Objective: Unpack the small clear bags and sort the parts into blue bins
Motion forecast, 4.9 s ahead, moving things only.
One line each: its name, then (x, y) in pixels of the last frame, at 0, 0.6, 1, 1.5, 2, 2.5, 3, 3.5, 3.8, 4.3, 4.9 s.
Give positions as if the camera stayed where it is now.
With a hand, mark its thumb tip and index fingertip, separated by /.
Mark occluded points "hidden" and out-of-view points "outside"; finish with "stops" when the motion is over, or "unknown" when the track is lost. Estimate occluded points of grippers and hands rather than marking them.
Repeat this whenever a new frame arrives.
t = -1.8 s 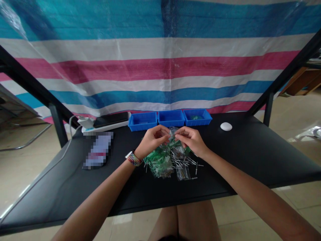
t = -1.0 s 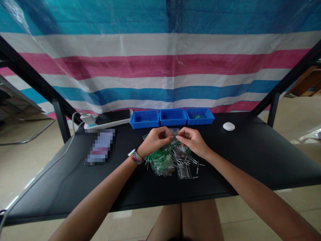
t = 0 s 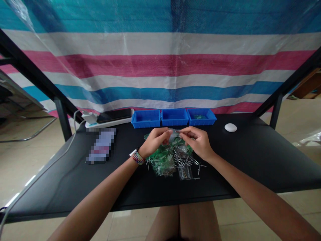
small clear bag of metal parts: (174, 135) (177, 132) (176, 133) (155, 117) (151, 118) (147, 119) stops
left hand: (174, 130)/(169, 142) (177, 131)/(175, 138) (173, 128)/(172, 140) (155, 116)/(155, 119) (161, 124)/(162, 124) (179, 138)/(175, 142) (178, 136)/(175, 138) (179, 137)/(174, 136) (173, 128)/(172, 139) (177, 135)/(174, 136) (171, 129)/(173, 139)
right hand: (180, 135)/(179, 134) (182, 133)/(182, 132) (183, 134)/(182, 134) (180, 145)/(181, 143) (181, 146)/(177, 144) (183, 134)/(184, 129) (182, 136)/(183, 136) (182, 134)/(182, 135) (184, 133)/(182, 131) (183, 133)/(182, 129) (182, 138)/(176, 133)

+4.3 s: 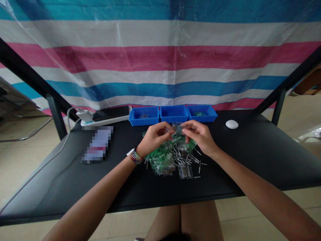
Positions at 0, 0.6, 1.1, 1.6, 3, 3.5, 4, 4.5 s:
small clear bag of metal parts: (177, 131) (175, 130) (159, 118) hidden hidden hidden hidden hidden
small clear bag of green parts: hidden hidden hidden (185, 131) (180, 126) (177, 130) stops
left hand: (177, 133)/(173, 134) (170, 126)/(172, 137) (157, 117)/(157, 123) (145, 115)/(146, 110) (176, 131)/(174, 134) (174, 129)/(170, 135) (173, 128)/(171, 129) (174, 129)/(171, 131)
right hand: (183, 130)/(182, 126) (182, 135)/(175, 131) (186, 134)/(177, 125) (188, 130)/(181, 130) (186, 125)/(186, 125) (181, 131)/(185, 131) (185, 128)/(183, 127) (184, 129)/(182, 123)

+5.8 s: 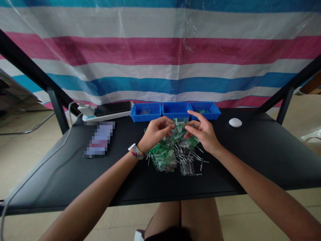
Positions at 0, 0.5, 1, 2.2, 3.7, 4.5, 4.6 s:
small clear bag of green parts: (180, 128) (199, 108) (202, 111) stops
small clear bag of metal parts: hidden (170, 131) (169, 132) (179, 126) (178, 128) (155, 108) (148, 105)
left hand: (177, 127)/(173, 128) (171, 125)/(173, 127) (173, 137)/(175, 132) (179, 127)/(177, 129) (177, 125)/(172, 131) (156, 110)/(154, 112) (150, 107)/(148, 109)
right hand: (185, 127)/(185, 114) (204, 111)/(201, 107) (204, 112)/(201, 109) (184, 127)/(183, 125) (185, 127)/(183, 127) (191, 123)/(189, 122) (192, 124)/(193, 127)

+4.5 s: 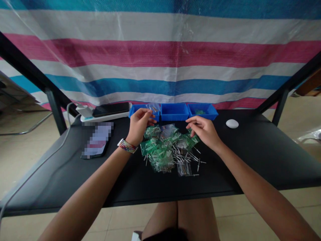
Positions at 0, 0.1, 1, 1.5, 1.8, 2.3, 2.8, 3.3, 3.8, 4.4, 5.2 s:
small clear bag of metal parts: (153, 109) (146, 106) hidden hidden hidden hidden hidden hidden hidden hidden hidden
thin metal pin: hidden hidden (197, 148) (198, 138) (180, 133) (179, 133) (179, 130) (177, 130) (174, 122) (165, 110) hidden
small clear bag of metal parts: hidden hidden hidden hidden hidden hidden hidden hidden (170, 131) (170, 131) (178, 120)
left hand: (154, 111)/(152, 113) (148, 108)/(146, 111) (155, 115)/(154, 116) (164, 121)/(164, 122) (176, 131)/(175, 135) (175, 133)/(174, 136) (175, 131)/(172, 133) (174, 129)/(173, 133) (169, 123)/(167, 125) (163, 110)/(160, 114) (173, 120)/(172, 122)
right hand: (189, 124)/(187, 123) (190, 125)/(191, 128) (202, 150)/(201, 149) (202, 140)/(203, 139) (185, 137)/(187, 136) (183, 135)/(186, 135) (183, 128)/(185, 132) (181, 130)/(184, 132) (183, 128)/(184, 126) (185, 128)/(185, 126) (182, 127)/(182, 123)

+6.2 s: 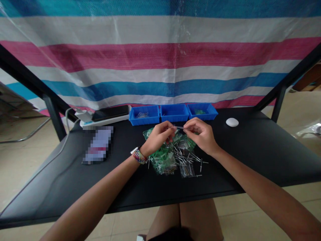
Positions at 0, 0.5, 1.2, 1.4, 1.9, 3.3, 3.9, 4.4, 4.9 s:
small clear bag of metal parts: (180, 128) (181, 128) (178, 131) (169, 131) hidden hidden hidden hidden hidden
small clear bag of metal parts: hidden hidden hidden hidden (170, 135) (173, 126) (177, 129) (177, 128) (177, 126)
left hand: (178, 128)/(175, 133) (178, 131)/(176, 130) (176, 126)/(175, 136) (170, 122)/(168, 125) (148, 111)/(149, 114) (169, 126)/(169, 124) (176, 132)/(173, 130) (174, 127)/(172, 129) (175, 128)/(172, 128)
right hand: (184, 130)/(185, 130) (188, 128)/(185, 122) (185, 132)/(182, 133) (185, 132)/(180, 127) (175, 149)/(167, 143) (183, 131)/(178, 131) (182, 130)/(182, 130) (183, 130)/(182, 128) (185, 125)/(180, 127)

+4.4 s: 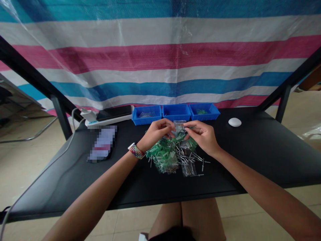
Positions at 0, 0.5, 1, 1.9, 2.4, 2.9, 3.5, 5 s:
small clear bag of metal parts: (179, 127) (179, 126) (180, 129) (147, 114) hidden hidden hidden hidden
small clear bag of metal parts: hidden hidden hidden (172, 131) (174, 129) (180, 129) (177, 129) (166, 123)
left hand: (175, 127)/(174, 129) (177, 128)/(174, 128) (175, 125)/(175, 128) (168, 129)/(166, 128) (172, 129)/(172, 128) (178, 131)/(176, 131) (178, 127)/(177, 132) (165, 119)/(163, 120)
right hand: (185, 129)/(184, 127) (187, 124)/(182, 126) (185, 128)/(186, 121) (180, 140)/(173, 138) (181, 134)/(178, 127) (183, 130)/(185, 128) (184, 131)/(182, 133) (189, 128)/(184, 126)

